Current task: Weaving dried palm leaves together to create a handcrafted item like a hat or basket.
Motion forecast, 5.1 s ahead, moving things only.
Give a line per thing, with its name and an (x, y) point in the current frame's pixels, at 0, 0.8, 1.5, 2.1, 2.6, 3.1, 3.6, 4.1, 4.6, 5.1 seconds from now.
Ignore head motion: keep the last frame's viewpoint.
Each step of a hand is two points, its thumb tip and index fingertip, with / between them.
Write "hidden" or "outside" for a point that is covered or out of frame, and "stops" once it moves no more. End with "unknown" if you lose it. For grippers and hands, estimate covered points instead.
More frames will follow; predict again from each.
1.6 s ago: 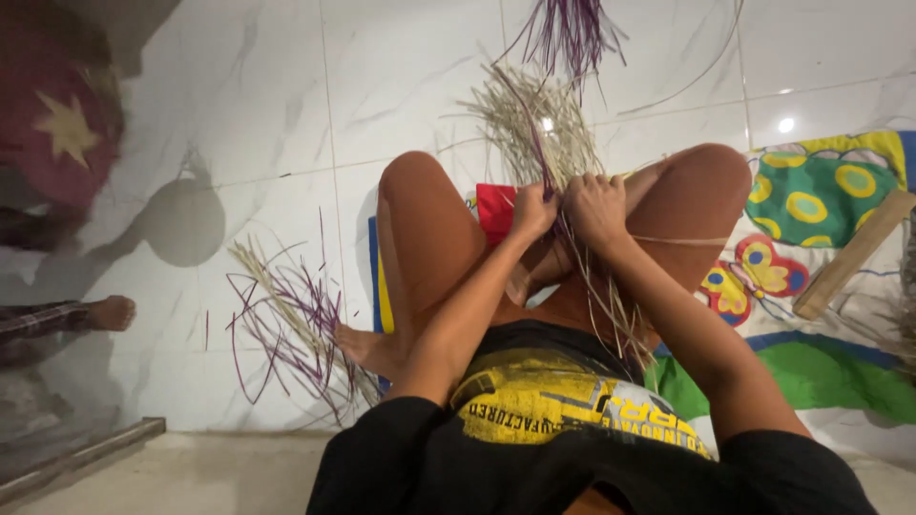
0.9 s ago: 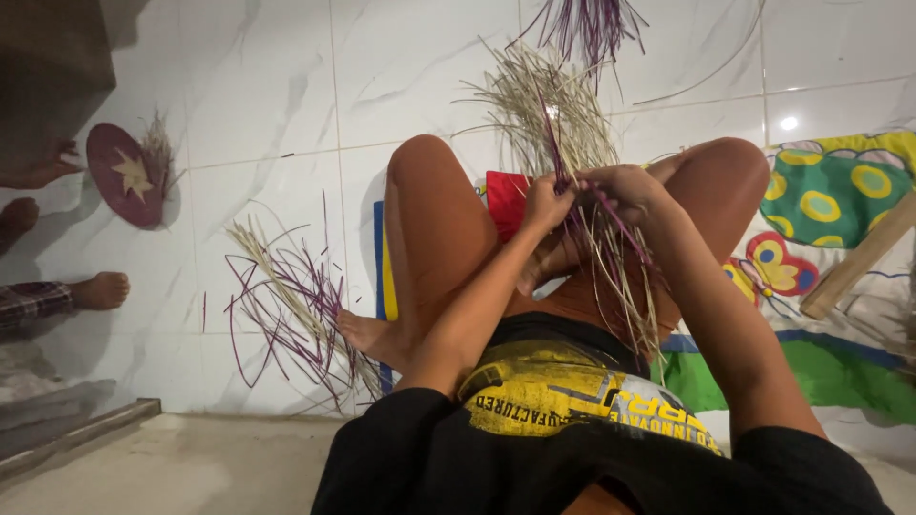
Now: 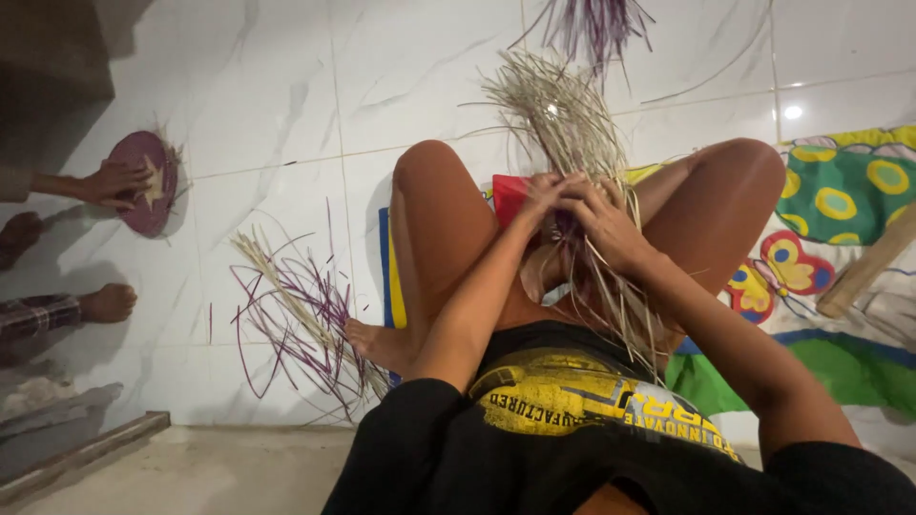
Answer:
unfinished cream and purple palm weaving: (582, 189) (583, 193) (574, 195) (570, 192) (575, 183) (573, 180) (572, 161) (562, 191) (569, 206) (588, 206)
single purple palm strip: hidden hidden hidden hidden hidden hidden hidden hidden (554, 238) (588, 177)
left hand: (569, 178)/(570, 188) (589, 189)/(574, 206) (547, 211)/(549, 200) (553, 204)/(545, 201) (556, 192)/(547, 190) (562, 173)/(557, 178) (563, 171)/(559, 178) (570, 190)/(571, 187) (542, 241)/(542, 238) (520, 227)/(522, 226)
right hand: (567, 239)/(559, 204) (581, 242)/(595, 191) (575, 202)/(584, 171) (568, 198)/(572, 191) (569, 175)/(575, 166) (584, 130)/(589, 122) (606, 75)/(617, 74) (588, 184)/(598, 163) (554, 231)/(556, 228) (626, 164)/(626, 156)

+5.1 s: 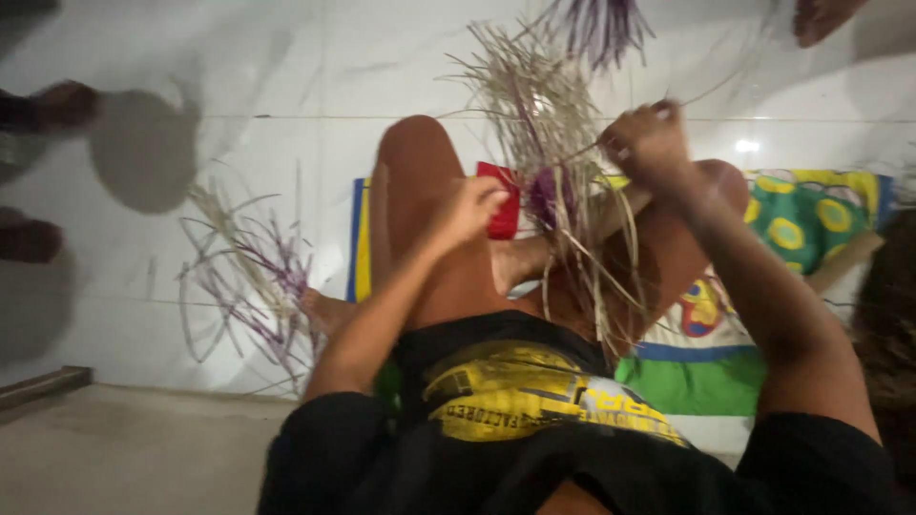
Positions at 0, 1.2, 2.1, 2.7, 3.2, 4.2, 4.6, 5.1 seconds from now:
single purple palm strip: (572, 157) (565, 127) (703, 103) (582, 147) (672, 103) (610, 100) (639, 102) (558, 162)
left hand: (502, 196)/(504, 195) (560, 136)/(559, 137) (524, 168)/(518, 174) (569, 148)/(578, 155) (498, 152)/(508, 150) (519, 122)/(527, 112) (473, 141)/(485, 123) (543, 164)/(532, 153)
right hand: (611, 149)/(613, 140) (573, 136)/(579, 134) outside/(843, 10) (585, 140)/(586, 143) (811, 86)/(792, 82) (715, 86)/(720, 72) (712, 107)/(678, 64) (570, 164)/(578, 161)

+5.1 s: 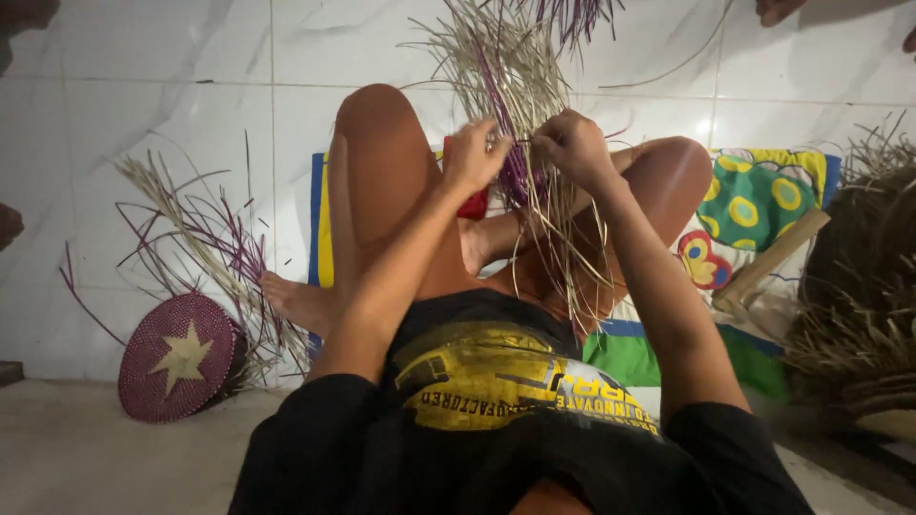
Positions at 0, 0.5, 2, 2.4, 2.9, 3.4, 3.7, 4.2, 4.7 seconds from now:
single purple palm strip: (524, 140) (533, 145) (555, 144) (544, 146) hidden hidden hidden hidden hidden
left hand: (508, 142)/(498, 129) (529, 148)/(518, 152) (533, 151)/(524, 156) (531, 153)/(525, 155) (539, 151)/(526, 157) (539, 154)/(518, 151) (537, 152)/(515, 155) (536, 141)/(521, 148) (534, 140)/(519, 147)
right hand: (536, 142)/(544, 139) (540, 147)/(547, 143) (541, 163)/(545, 165) (558, 120)/(558, 124) (540, 197)/(542, 185) (545, 162)/(546, 155) (515, 168)/(518, 169) (538, 176)/(540, 168) (532, 196)/(529, 185)

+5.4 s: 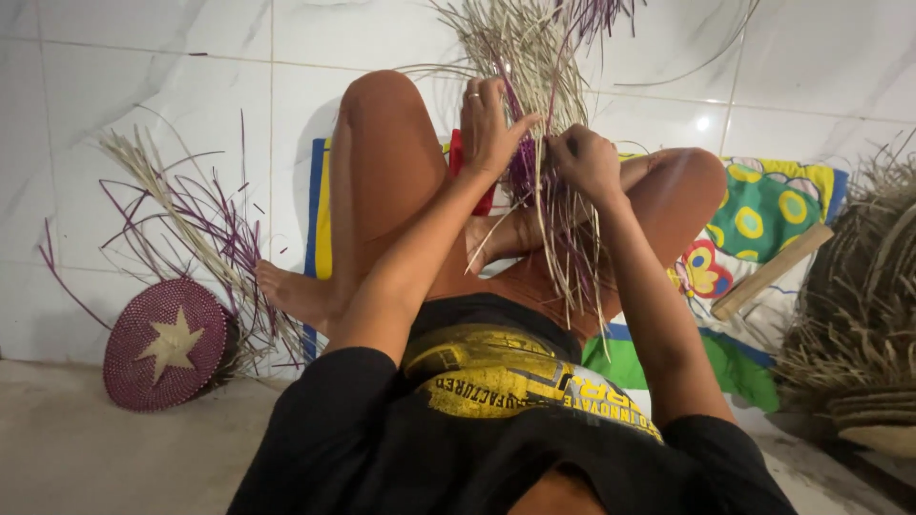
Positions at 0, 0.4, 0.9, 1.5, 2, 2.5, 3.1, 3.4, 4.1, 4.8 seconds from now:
left hand: (541, 116)/(503, 87) (527, 116)/(527, 121) (501, 137)/(502, 140) (517, 149)/(509, 149) (515, 147)/(513, 143) (518, 143)/(516, 141) (524, 142)/(526, 136) stops
right hand: (556, 143)/(564, 151) (549, 142)/(556, 151) (539, 141)/(553, 124) (531, 153)/(538, 148) (531, 142)/(540, 147) (540, 149)/(547, 136) (523, 140)/(544, 133) (544, 157)/(537, 151) (534, 137)/(547, 133) (543, 133)/(553, 128)

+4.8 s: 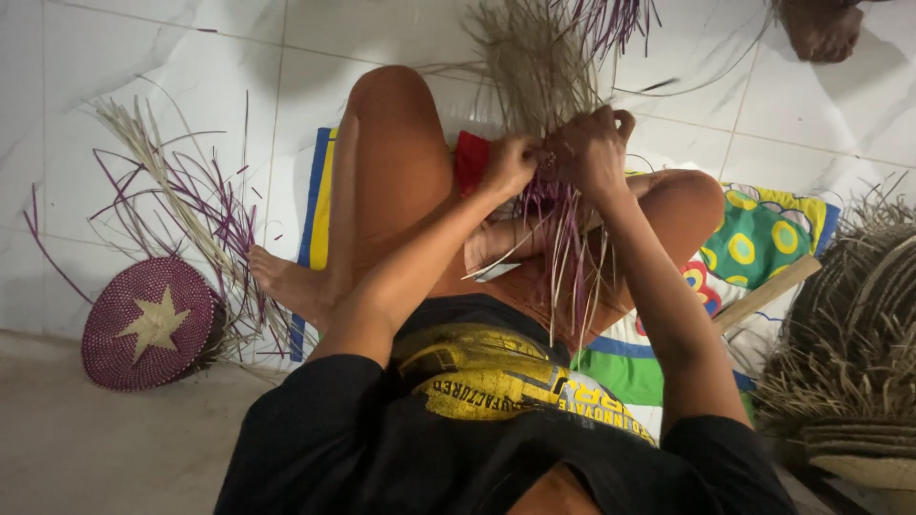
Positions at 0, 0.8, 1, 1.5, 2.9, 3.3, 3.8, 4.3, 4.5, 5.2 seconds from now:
left hand: (536, 155)/(542, 146) (540, 156)/(538, 150) (541, 159)/(538, 155) (543, 155)/(541, 155) (561, 152)/(549, 153) (552, 156)/(543, 155) (545, 161)/(543, 163) (551, 153)/(543, 160) stops
right hand: (555, 144)/(565, 140) (555, 161)/(563, 159) (560, 164)/(565, 166) (562, 164)/(569, 163) (558, 137)/(571, 119) (555, 154)/(568, 149) (568, 162)/(571, 155) (559, 171)/(572, 166) (562, 169)/(572, 166) (563, 167)/(567, 176)

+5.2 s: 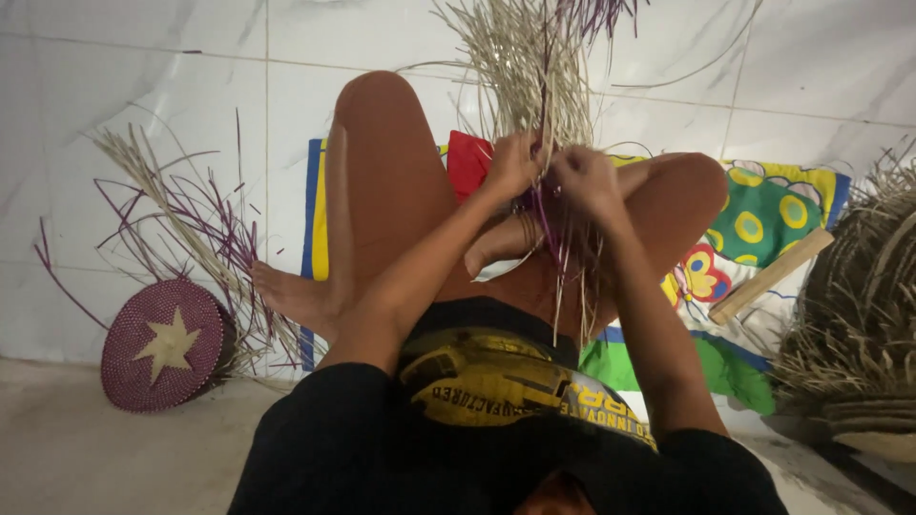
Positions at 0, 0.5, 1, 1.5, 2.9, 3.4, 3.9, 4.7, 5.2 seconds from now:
unfinished cream and purple palm weaving: (547, 160) (549, 161) (549, 158) (540, 159) (538, 162) (538, 159) (533, 137) stops
left hand: (544, 150)/(537, 153) (547, 150)/(542, 144) (541, 132)/(525, 155) (518, 162)/(513, 154) (545, 151)/(529, 159) (539, 124)/(511, 153) (484, 105)/(485, 103) (489, 145)/(492, 139) (499, 145)/(506, 130)
right hand: (554, 160)/(559, 168) (559, 81)/(565, 107) (524, 259)/(503, 244) (536, 160)/(539, 138) (533, 116)/(541, 133) (618, 41)/(617, 43) outside outside outside

